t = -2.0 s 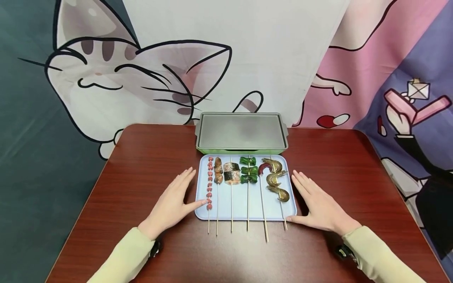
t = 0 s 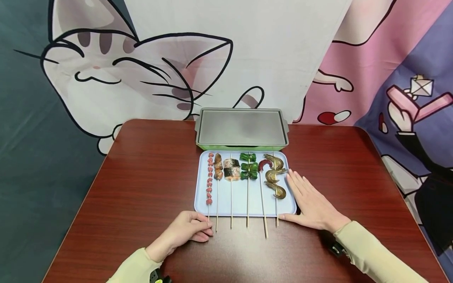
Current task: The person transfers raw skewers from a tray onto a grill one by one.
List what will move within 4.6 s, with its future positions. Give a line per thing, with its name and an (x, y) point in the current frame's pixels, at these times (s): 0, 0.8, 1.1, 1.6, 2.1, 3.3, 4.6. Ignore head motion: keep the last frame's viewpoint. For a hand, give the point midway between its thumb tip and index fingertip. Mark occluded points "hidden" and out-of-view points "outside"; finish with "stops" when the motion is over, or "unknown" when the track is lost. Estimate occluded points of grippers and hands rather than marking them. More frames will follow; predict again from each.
skewer of small red meat pieces: (210, 181) (208, 180) (208, 180) (212, 175) (207, 141) (204, 129) (204, 131)
left hand: (211, 227) (205, 214) (203, 215) (204, 214) (203, 176) (203, 155) (204, 185)

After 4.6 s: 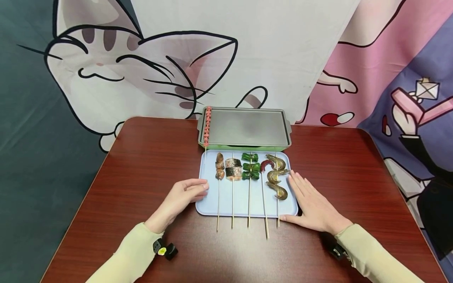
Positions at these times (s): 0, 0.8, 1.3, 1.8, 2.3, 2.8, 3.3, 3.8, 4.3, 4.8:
skewer of brown meat chunks: (220, 173) (220, 173) (220, 173) (219, 172) (219, 171) (227, 169) (234, 152) (224, 119) (219, 121) (217, 124)
left hand: (205, 184) (218, 200) (221, 203) (219, 205) (218, 206) (221, 209) (228, 196) (224, 156) (220, 147) (218, 148)

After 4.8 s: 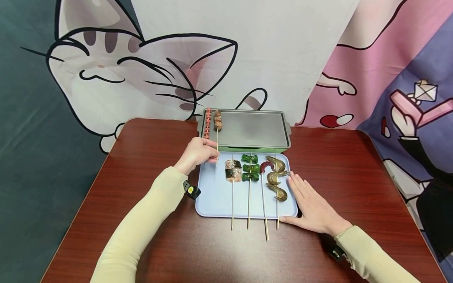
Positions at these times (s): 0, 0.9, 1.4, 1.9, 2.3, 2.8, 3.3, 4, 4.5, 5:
left hand: (217, 150) (213, 142) (221, 160) (229, 187) (232, 198) (235, 200) (233, 201) (232, 203) (230, 203) (232, 207)

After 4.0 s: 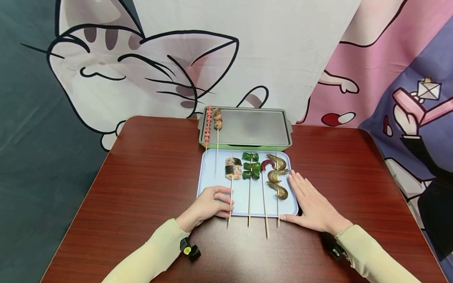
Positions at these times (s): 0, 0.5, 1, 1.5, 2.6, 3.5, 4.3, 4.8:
fish chunk skewer: (234, 170) (233, 169) (237, 170) (245, 167) (236, 117) (230, 122) stops
left hand: (233, 201) (231, 201) (233, 205) (238, 203) (235, 147) (230, 145) (228, 142) (239, 151)

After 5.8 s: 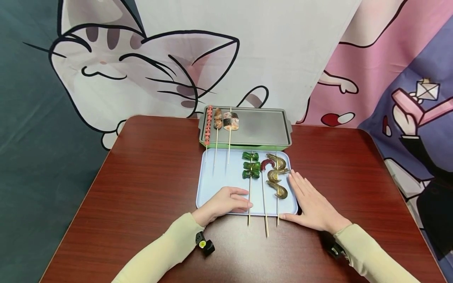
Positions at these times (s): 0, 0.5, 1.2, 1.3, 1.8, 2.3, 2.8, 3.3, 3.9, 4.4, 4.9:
green pepper skewer: (251, 167) (251, 167) (250, 167) (251, 167) (253, 168) (262, 167) (266, 147) (263, 117) (253, 112) (247, 121) (247, 121)
left hand: (250, 200) (250, 200) (248, 200) (248, 200) (249, 202) (254, 206) (259, 189) (260, 159) (253, 142) (250, 145) (249, 145)

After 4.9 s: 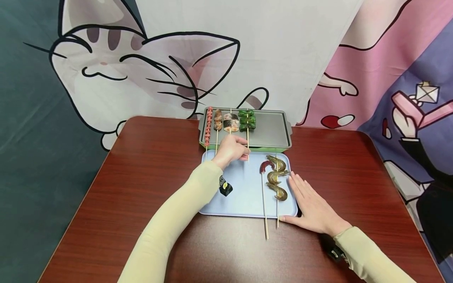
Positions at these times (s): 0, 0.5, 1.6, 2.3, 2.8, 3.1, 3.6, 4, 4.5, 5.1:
dark red tentacle skewer: (263, 169) (263, 169) (263, 169) (263, 169) (263, 169) (262, 168) (262, 167) (261, 167) (263, 165) (276, 152)
left hand: (248, 147) (250, 141) (265, 173) (261, 197) (265, 200) (268, 202) (268, 205) (264, 206) (263, 207) (268, 200)

